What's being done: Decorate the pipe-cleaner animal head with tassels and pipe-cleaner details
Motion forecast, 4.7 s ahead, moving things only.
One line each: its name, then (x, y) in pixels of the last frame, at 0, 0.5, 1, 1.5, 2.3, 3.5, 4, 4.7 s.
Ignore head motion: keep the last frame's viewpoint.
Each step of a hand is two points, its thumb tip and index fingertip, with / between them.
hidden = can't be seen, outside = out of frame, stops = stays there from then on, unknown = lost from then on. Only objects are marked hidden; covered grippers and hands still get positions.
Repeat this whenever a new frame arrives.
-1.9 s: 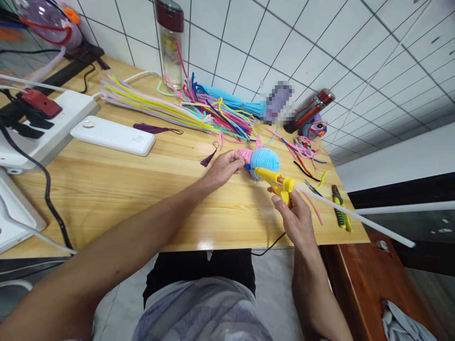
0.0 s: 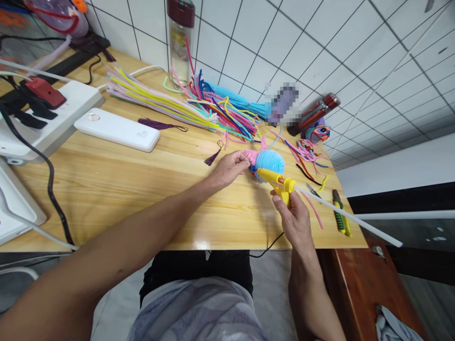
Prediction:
yellow hot glue gun: (279, 184) (280, 183) (280, 184) (280, 183) (281, 183) (288, 186) (313, 170) (296, 173)
left hand: (250, 164)/(247, 166) (250, 164)/(246, 166) (250, 164)/(247, 166) (249, 164)/(247, 166) (250, 164)/(246, 166) (252, 166)/(247, 165) (253, 162)/(251, 166) (250, 164)/(253, 155)
right hand: (273, 195)/(272, 191) (274, 195)/(272, 192) (274, 194)/(272, 194) (274, 194)/(273, 195) (274, 195)/(273, 197) (285, 196)/(278, 191) (316, 173)/(305, 179) (296, 178)/(289, 175)

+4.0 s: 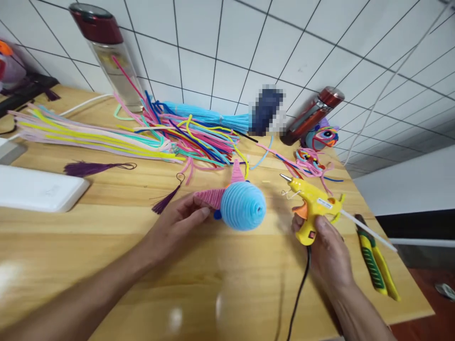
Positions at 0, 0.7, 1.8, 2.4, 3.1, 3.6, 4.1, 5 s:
yellow hot glue gun: (313, 204) (290, 205) (277, 203) stops
left hand: (213, 208)/(214, 211) (211, 209)/(216, 194) (208, 210)/(213, 207) (214, 207)/(218, 209) (213, 207)/(218, 210) (213, 206)/(219, 210) (213, 206)/(219, 209) (213, 210)/(213, 212)
right hand: (316, 214)/(303, 218) (289, 218)/(282, 207) (298, 225)/(291, 210) (289, 181)/(284, 174) (260, 144)/(260, 141) (258, 141)/(257, 137) (261, 139)/(258, 134) (280, 190)/(279, 195)

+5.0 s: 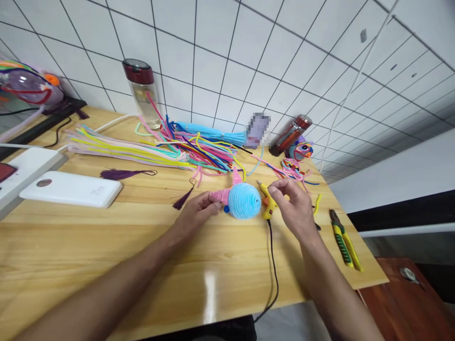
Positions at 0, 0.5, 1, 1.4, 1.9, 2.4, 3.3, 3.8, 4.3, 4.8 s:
left hand: (222, 204)/(221, 206) (222, 207)/(219, 206) (221, 206)/(218, 206) (222, 210)/(218, 211) (220, 210)/(219, 214) (228, 216)/(228, 221) (236, 229)/(233, 231) (237, 223)/(232, 229) (236, 223)/(231, 220) (241, 234)/(234, 230)
right hand: (270, 186)/(270, 190) (256, 195)/(258, 182) (249, 210)/(246, 188) (244, 210)/(242, 191) (243, 209)/(243, 190) (235, 217)/(231, 214) (242, 220)/(244, 224) (236, 222)/(238, 212) (230, 226)/(233, 219) (235, 230)/(236, 226)

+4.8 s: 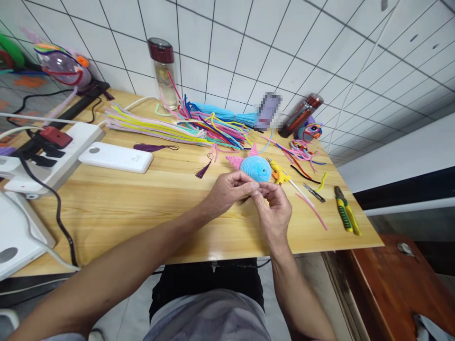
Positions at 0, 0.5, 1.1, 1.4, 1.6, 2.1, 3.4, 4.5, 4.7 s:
purple tassel: hidden (247, 204) (244, 202) (242, 199) (241, 199) (242, 198) hidden (239, 191) (238, 191)
left hand: (262, 186)/(253, 188) (231, 164)/(226, 165) (239, 172)/(237, 174) (238, 173)/(236, 177) (236, 174)/(235, 178) (248, 177)/(240, 182) (259, 196)/(251, 197) (238, 174)/(237, 178) (239, 175)/(238, 178)
right hand: (254, 188)/(254, 188) (253, 189)/(251, 191) (247, 183)/(245, 183) (243, 180)/(242, 179) (244, 181)/(243, 178) (247, 183)/(243, 180) (262, 178)/(262, 184) (246, 178)/(244, 181) (245, 179)/(244, 182)

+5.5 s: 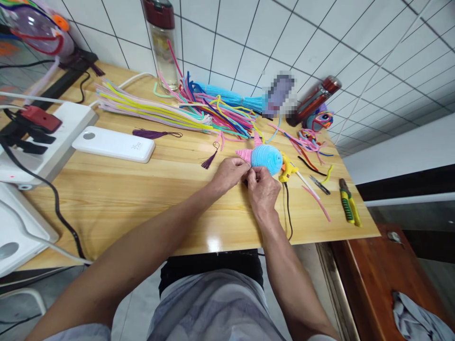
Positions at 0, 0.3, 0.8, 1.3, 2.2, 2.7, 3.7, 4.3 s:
blue pipe-cleaner animal head with pink ears: (265, 159) (265, 159) (265, 159) (265, 159) (264, 157) (298, 143) (452, 83) hidden
purple tassel: (245, 183) (245, 183) (246, 183) (246, 183) (251, 183) (262, 158) outside outside
left hand: (248, 166)/(246, 173) (249, 167)/(247, 174) (251, 163)/(249, 172) (249, 162)/(247, 172) (246, 159)/(246, 168) (242, 154)/(245, 162) (243, 165)/(249, 164) (244, 164)/(251, 163)
right hand: (252, 170)/(250, 172) (252, 173)/(253, 171) (254, 173)/(253, 172) (254, 173)/(254, 173) (256, 162)/(272, 144) (292, 152)/(311, 134) outside/(428, 57) unknown

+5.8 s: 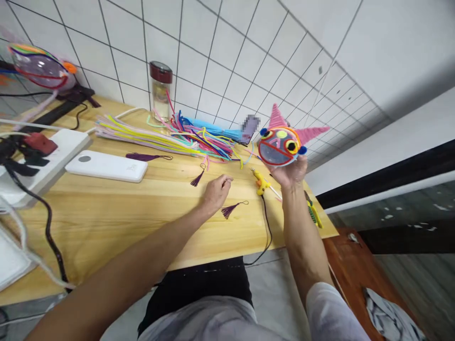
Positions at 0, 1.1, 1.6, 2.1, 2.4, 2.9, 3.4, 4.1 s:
blue pipe-cleaner animal head with pink ears: (279, 146) (241, 177) stops
purple tassel: (230, 209) (230, 209) (230, 209) (230, 209) (230, 209) (241, 203) (250, 202) (253, 207)
left hand: (227, 182)/(233, 182) (219, 177)/(214, 169) unknown
right hand: (297, 148)/(280, 141) (241, 182)/(253, 166) (265, 205)/(261, 200) (283, 201)/(283, 201) (270, 210)/(266, 207) (249, 203)/(245, 204) (259, 206)/(258, 207) (255, 207)/(253, 206)

